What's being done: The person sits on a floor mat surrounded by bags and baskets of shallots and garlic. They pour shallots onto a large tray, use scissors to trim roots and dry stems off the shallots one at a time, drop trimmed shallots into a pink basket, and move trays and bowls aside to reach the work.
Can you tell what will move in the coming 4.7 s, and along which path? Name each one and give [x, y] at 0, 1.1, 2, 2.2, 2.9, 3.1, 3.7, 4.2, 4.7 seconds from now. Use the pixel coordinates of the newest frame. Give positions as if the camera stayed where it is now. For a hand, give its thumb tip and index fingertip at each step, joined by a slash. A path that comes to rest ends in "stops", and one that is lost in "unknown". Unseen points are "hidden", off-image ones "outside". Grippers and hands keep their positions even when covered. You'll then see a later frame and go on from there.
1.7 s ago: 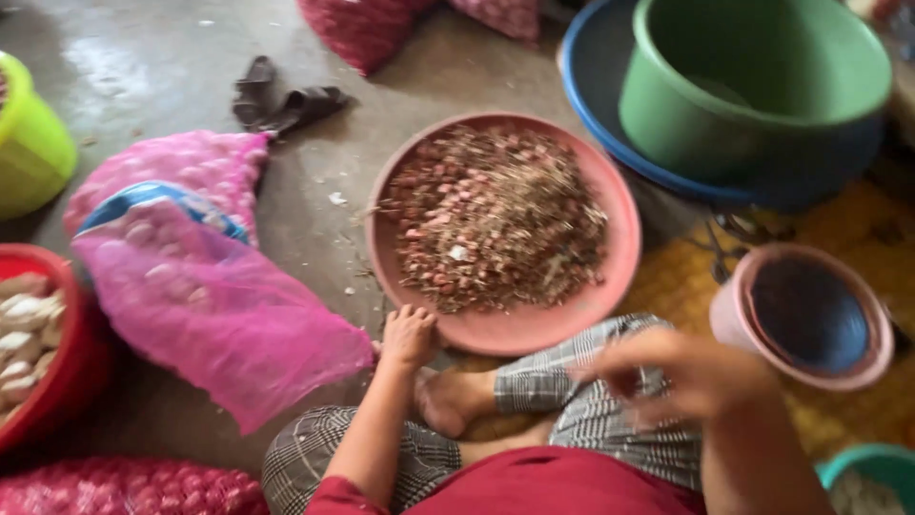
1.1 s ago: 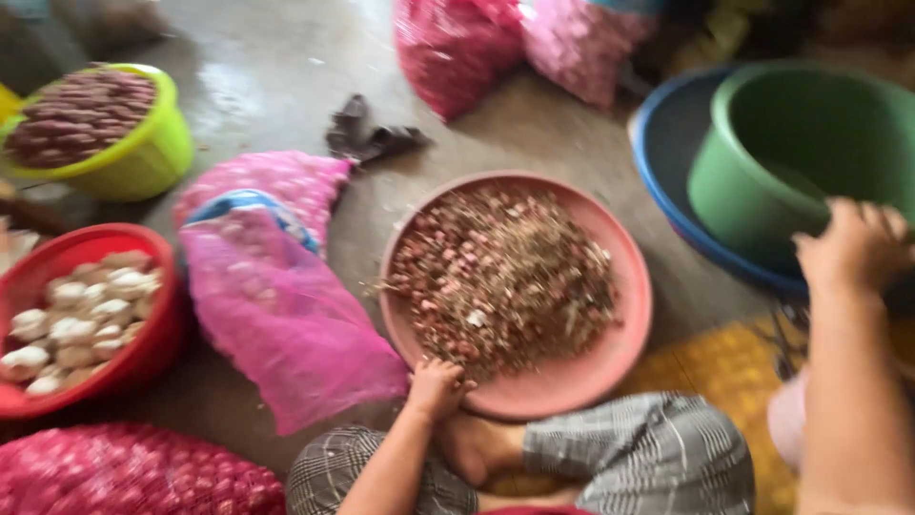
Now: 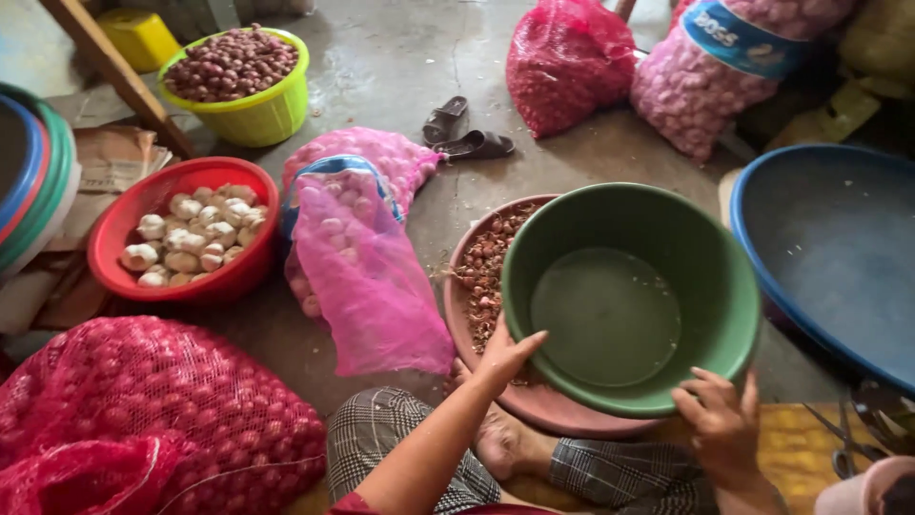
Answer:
large green plastic basin: [629, 300] [585, 264] [305, 162] [50, 236] [109, 214] [354, 189] [575, 264] [578, 282] [515, 237]
large round blue tray: [844, 260] [776, 253] [652, 264] [651, 271] [583, 289] [580, 302] [587, 353] stops
left hand: [537, 334]/[519, 303] [505, 323]/[483, 296] [305, 296]/[255, 275] [145, 344]/[54, 360] [217, 349]/[137, 356] [351, 318]/[297, 299] [499, 332]/[475, 289] [468, 286]/[471, 291] [396, 281]/[418, 271]
right hand: [680, 408]/[678, 391] [865, 316]/[803, 319] [736, 303]/[719, 304] [722, 309]/[712, 305] [627, 364]/[621, 354] [637, 353]/[686, 338] [632, 325]/[621, 318] [722, 288]/[744, 258] [628, 280]/[586, 258]

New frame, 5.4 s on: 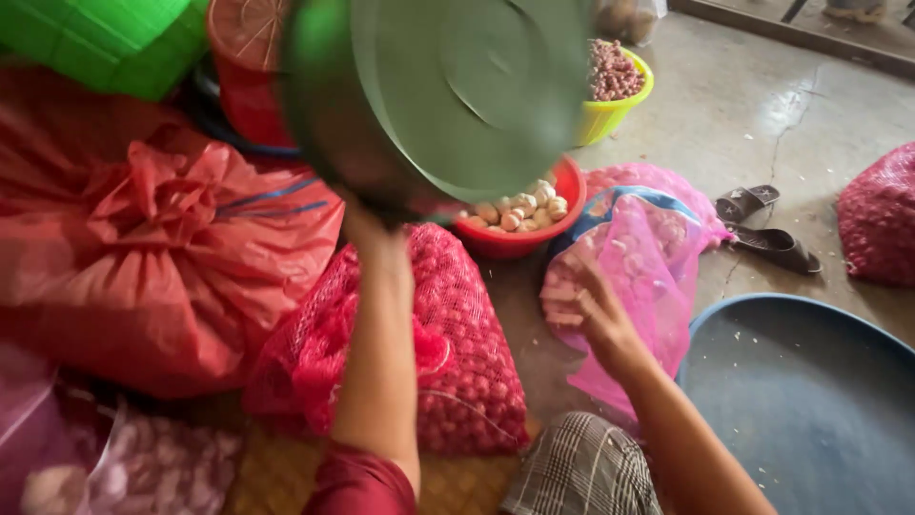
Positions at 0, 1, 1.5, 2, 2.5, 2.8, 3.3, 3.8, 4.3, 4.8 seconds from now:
large green plastic basin: [436, 93] hidden hidden hidden [505, 115] stops
large round blue tray: [808, 415] [808, 415] [821, 462] [835, 476] [889, 470] [867, 475] [845, 475] [826, 479] [835, 477] [835, 477]
left hand: [328, 176]/[355, 148] [667, 355]/[674, 345] [666, 416]/[656, 398] [674, 421]/[651, 405] [688, 430]/[678, 435] [681, 431]/[676, 438] [683, 434]/[671, 425] [682, 429]/[657, 398] [735, 495]/[749, 460] [712, 499]/[731, 481]
right hand: [589, 294]/[583, 256] [804, 472]/[779, 455] outside outside outside outside outside outside outside outside

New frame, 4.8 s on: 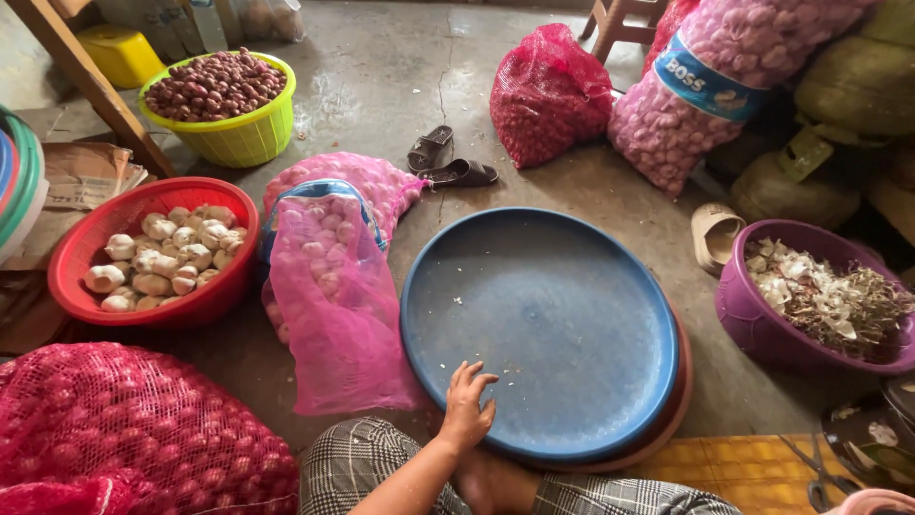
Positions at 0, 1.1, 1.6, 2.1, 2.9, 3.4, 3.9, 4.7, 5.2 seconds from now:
large round blue tray: [539, 332] [539, 332] [530, 325] [586, 309] [835, 336] [629, 272] [232, 332] [140, 353] [140, 353]
round pink tray of shallots: [669, 408] [669, 408] [669, 408] [669, 408] [669, 408] [669, 408] [669, 408] [559, 326] [565, 291]
left hand: [490, 402]/[493, 379] [476, 399]/[481, 381] [470, 404]/[472, 387] [462, 375]/[442, 341] [458, 359]/[435, 341] [468, 360]/[441, 343] [455, 360]/[437, 345] [455, 346]/[452, 330] [437, 336]/[435, 324]
right hand: [465, 493]/[465, 450] [693, 380]/[714, 364] [615, 404]/[618, 416] [662, 416]/[655, 409] [814, 424]/[800, 421] [705, 411]/[691, 386] [380, 373]/[375, 378] [655, 403]/[689, 418] [695, 363]/[705, 353]

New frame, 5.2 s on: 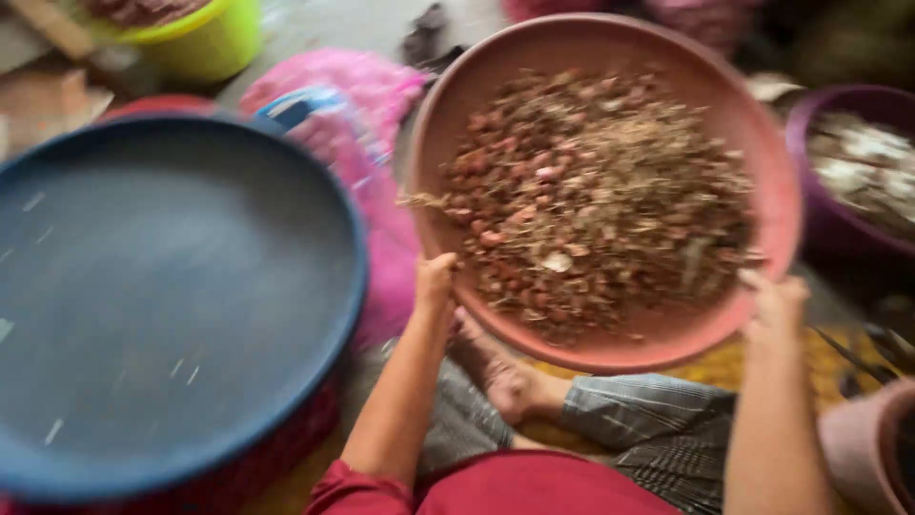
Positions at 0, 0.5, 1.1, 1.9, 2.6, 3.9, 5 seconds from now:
round pink tray of shallots: [603, 193] [423, 195] [209, 326] [159, 343] [140, 346] [140, 346] [151, 331]
small teal bowl of garlic: hidden hidden hidden hidden hidden [821, 454] [526, 227]
left hand: [455, 249]/[452, 236] [298, 323]/[287, 306] [70, 461]/[55, 466] [345, 391]/[358, 324] [325, 394]/[342, 332] [337, 399]/[358, 335] [350, 404]/[370, 343]
right hand: [737, 256]/[749, 245] [604, 232]/[609, 207] [404, 294]/[408, 256] [382, 288]/[386, 264] [443, 362]/[436, 341] [834, 418]/[833, 408] [385, 264]/[387, 269]

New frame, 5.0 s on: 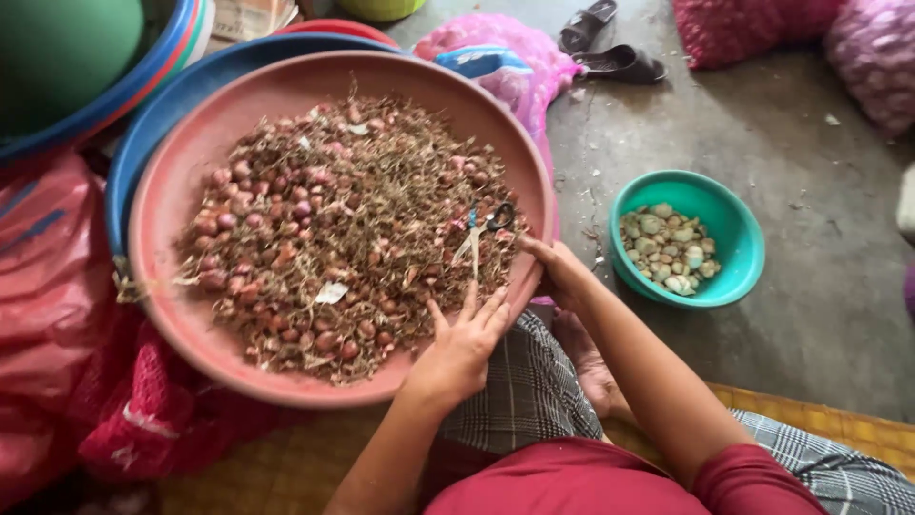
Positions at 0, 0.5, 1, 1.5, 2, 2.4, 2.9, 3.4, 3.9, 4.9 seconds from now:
round pink tray of shallots: [343, 229] [328, 214] stops
small teal bowl of garlic: [686, 239] [685, 231] [666, 136] [666, 45] [633, 162] [632, 136] [628, 108] stops
left hand: [472, 353]/[505, 303] [460, 359]/[492, 310] [453, 365]/[484, 314] [483, 349]/[497, 315] [502, 380]/[517, 333] [503, 371]/[519, 330] [510, 364]/[528, 326] [519, 359]/[533, 328] [523, 346]/[536, 309] [353, 183]/[334, 152]
right hand: [529, 235]/[520, 240] [672, 255]/[666, 260] [682, 166]/[687, 157] [680, 84]/[668, 83] [629, 187]/[624, 188] [651, 163]/[631, 174] [548, 293]/[552, 274] [541, 309]/[548, 285] [544, 306]/[552, 284] [409, 201]/[392, 151]

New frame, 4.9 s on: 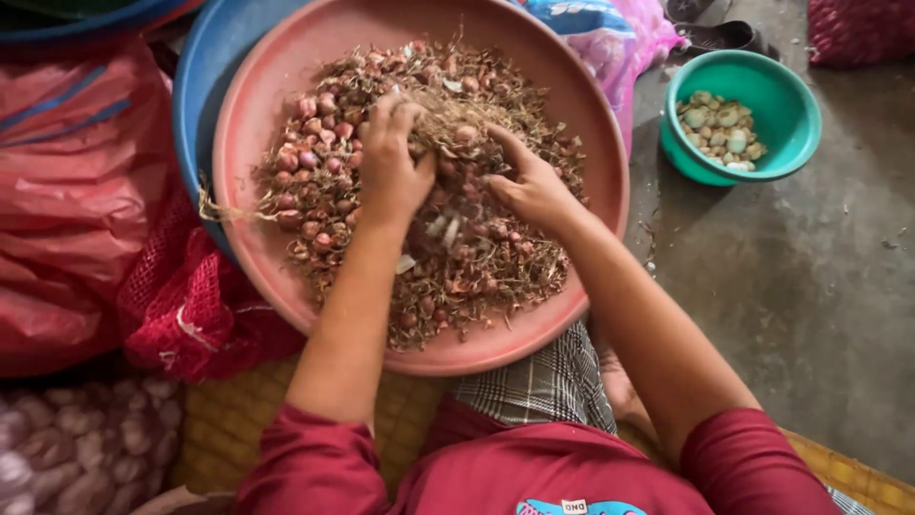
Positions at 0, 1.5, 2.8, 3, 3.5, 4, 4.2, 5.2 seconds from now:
small blue-handled scissors: hidden [458, 194] [515, 242] [502, 244] [499, 211] [496, 244] [495, 245] [517, 230]
small red shallot: hidden hidden hidden [370, 128] [466, 209] [458, 207] [462, 214] [469, 224]
left hand: [437, 149]/[427, 114] [448, 174]/[448, 175] [372, 134]/[372, 120] [384, 128]/[378, 121] [466, 218]/[467, 198] [452, 209]/[448, 196] [465, 222]/[459, 210] [469, 231]/[459, 219]
right hand: [491, 180]/[487, 125] [491, 237]/[470, 189] [495, 240]/[506, 225] [482, 245]/[493, 230] [479, 222]/[504, 189] [487, 262]/[511, 235] [486, 265]/[506, 243] [498, 247]/[520, 218]

